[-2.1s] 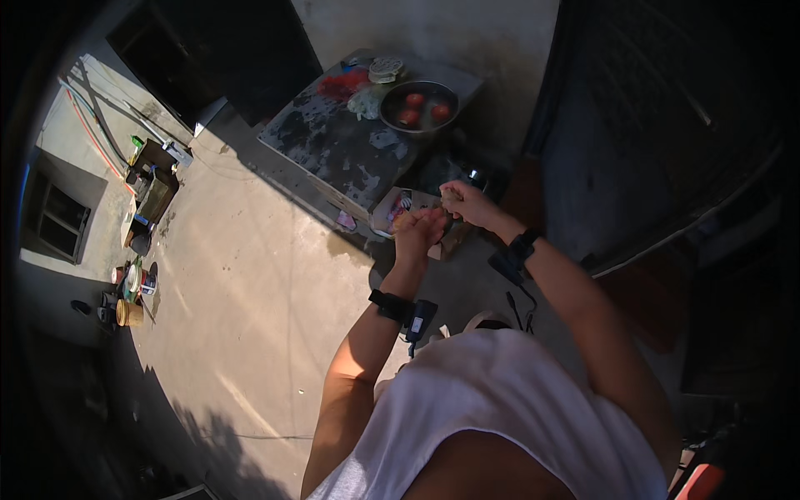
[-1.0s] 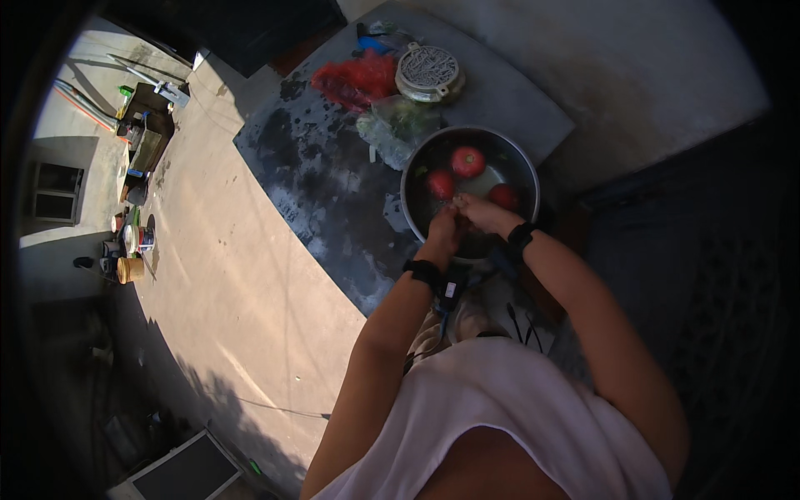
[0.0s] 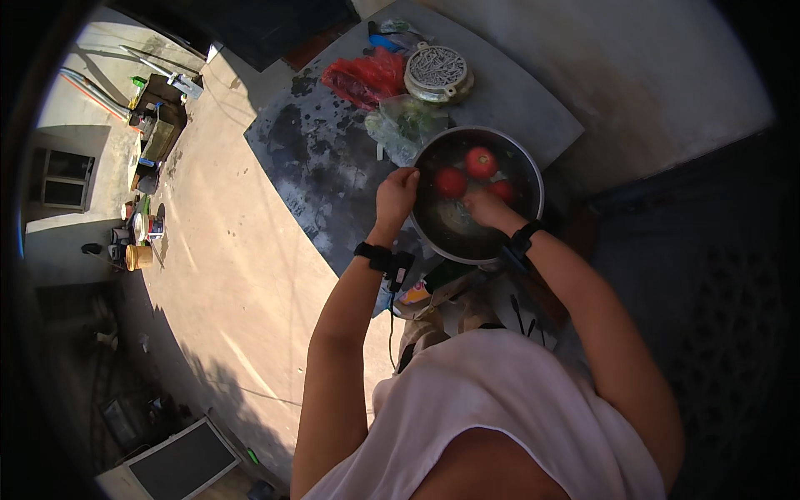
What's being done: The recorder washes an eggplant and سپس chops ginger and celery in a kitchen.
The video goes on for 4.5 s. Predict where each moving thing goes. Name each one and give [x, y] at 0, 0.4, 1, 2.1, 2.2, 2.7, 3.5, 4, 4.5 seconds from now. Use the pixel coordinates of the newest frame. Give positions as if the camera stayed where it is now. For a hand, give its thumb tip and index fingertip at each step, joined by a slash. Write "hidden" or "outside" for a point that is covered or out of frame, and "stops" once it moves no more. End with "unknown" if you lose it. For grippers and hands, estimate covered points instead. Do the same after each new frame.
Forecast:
purple eggplant: [355, 87] [355, 87] [353, 87] [269, 296] [265, 303] [261, 309] [404, 250] [453, 230] [397, 261]
red plastic bag: [365, 77] [365, 77] [370, 79] [293, 274] [288, 285] [278, 297] [307, 223] [338, 168] [334, 171]
left hand: [417, 174]/[415, 171] [375, 161]/[368, 151] [330, 215]/[327, 206] [268, 297]/[265, 281] [264, 306]/[261, 290] [267, 312]/[262, 294] [248, 229]/[248, 212] [320, 186]/[290, 184] [325, 232]/[344, 227]
right hand: [468, 204]/[465, 202] [431, 134]/[435, 126] [379, 102]/[381, 87] [351, 290]/[361, 253] [358, 242]/[377, 249] [320, 300]/[316, 280] [454, 284]/[447, 239] [492, 272]/[493, 236] [449, 284]/[434, 242]

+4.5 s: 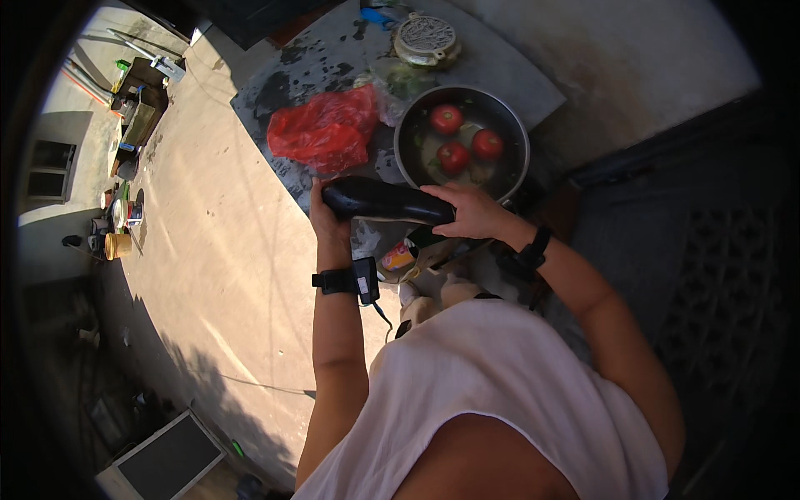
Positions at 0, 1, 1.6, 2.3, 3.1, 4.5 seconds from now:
purple eggplant: [388, 203] [190, 288] [154, 209] [127, 134] [117, 104] [139, 113]
red tap handle: hidden hidden hidden hidden [95, 98] [126, 104]
left hand: [314, 179]/[333, 174] [178, 298]/[191, 278] [145, 211]/[154, 204] [137, 135]/[126, 138] [117, 104]/[122, 101] [138, 108]/[140, 115]
right hand: [440, 228]/[425, 184] [205, 302]/[205, 277] [155, 203]/[159, 200] [119, 131]/[122, 129] [111, 98]/[112, 101] [133, 106]/[132, 104]

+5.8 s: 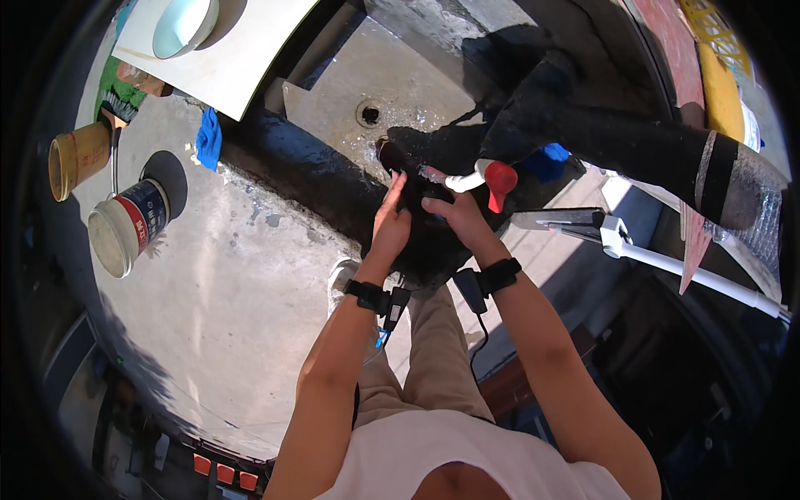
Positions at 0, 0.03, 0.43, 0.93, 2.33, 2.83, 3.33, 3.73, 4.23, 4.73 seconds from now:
purple eggplant: [410, 182] [413, 180] [405, 192] [407, 229] [423, 217] [418, 222] [413, 219] [435, 191] [418, 211] [415, 226]
left hand: [415, 208]/[403, 170] [414, 206]/[403, 176] [419, 223]/[394, 192] [404, 261]/[389, 206] [383, 164]/[395, 162] [426, 218]/[407, 190] [421, 225]/[409, 192] [432, 212]/[435, 169] [405, 202]/[405, 190] [425, 241]/[411, 189]
right hand: [425, 204]/[426, 181] [425, 209]/[429, 181] [419, 213]/[432, 176] [435, 159]/[426, 162] [447, 270]/[451, 219] [410, 214]/[410, 179] [433, 151]/[418, 151] [452, 201]/[457, 174] [419, 270]/[413, 237] [434, 174]/[432, 155]

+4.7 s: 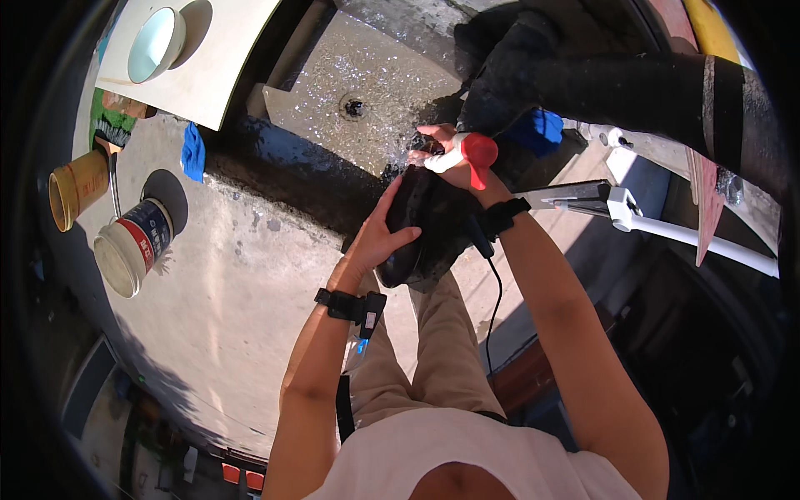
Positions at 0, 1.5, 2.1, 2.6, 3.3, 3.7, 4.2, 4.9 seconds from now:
purple eggplant: [408, 215] [413, 221] [389, 134] [417, 196] [236, 367] [254, 461] [195, 385] outside
red tap handle: [480, 155] [480, 155] [480, 155] [464, 158] [412, 428] hidden hidden hidden
left hand: [418, 229]/[399, 177] [398, 198]/[422, 200] [377, 115]/[398, 118] [410, 165]/[421, 169] [250, 382]/[246, 342] [363, 438]/[362, 434] [400, 451]/[402, 453] [345, 493]/outside
right hand: [421, 159]/[418, 141] [406, 209]/[393, 178] [486, 220]/[511, 163] [477, 184]/[478, 147] [287, 409]/[244, 369] [259, 468]/[242, 451] [198, 389]/[194, 384] outside

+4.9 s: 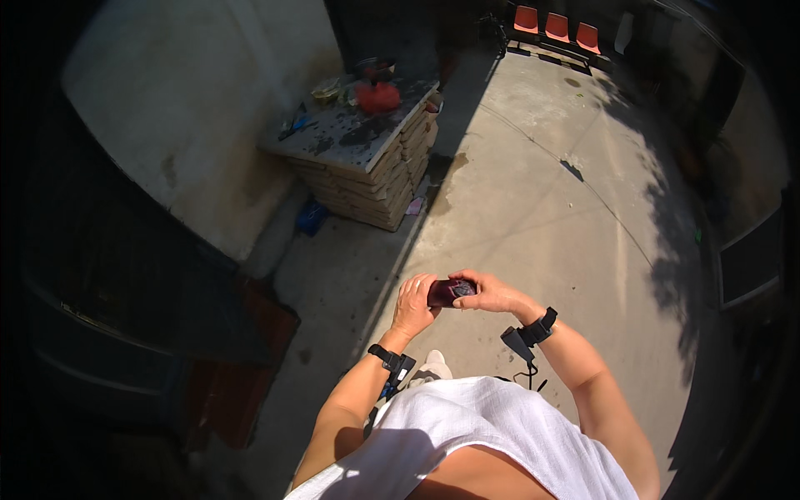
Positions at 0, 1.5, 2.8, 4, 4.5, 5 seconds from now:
purple eggplant: [450, 292] [561, 106] [497, 78] [520, 77] [573, 93] [595, 142]
left hand: [439, 304]/[434, 276] [376, 128]/[363, 119] [371, 91]/[369, 91] [367, 70]/[364, 70] [385, 79]/[381, 81] [470, 77]/[467, 78]
right hand: [461, 301]/[455, 281] [565, 109]/[569, 110] [504, 76]/[504, 76] [526, 75]/[528, 77] [569, 94]/[577, 96] [590, 138]/[596, 147]

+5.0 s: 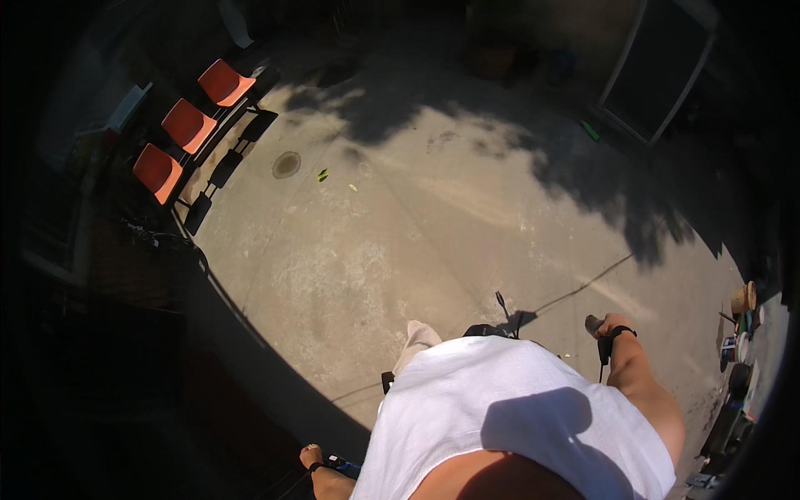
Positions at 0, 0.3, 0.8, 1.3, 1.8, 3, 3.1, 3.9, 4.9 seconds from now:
purple eggplant: [596, 327] [559, 234] [479, 108] [472, 102] [413, 25] outside outside outside outside
small piece of ginger: hidden [270, 283] [279, 232] [297, 105] [293, 92] hidden hidden hidden hidden
left hand: [308, 455]/[309, 458] [277, 283]/[273, 286] [283, 228]/[281, 235] [296, 104]/[291, 108] [297, 92]/[295, 93] outside outside outside outside
right hand: [590, 336]/[597, 324] [580, 341]/[589, 342] [484, 119]/[493, 111] [471, 97]/[484, 105] [415, 24]/[423, 27] outside outside outside outside

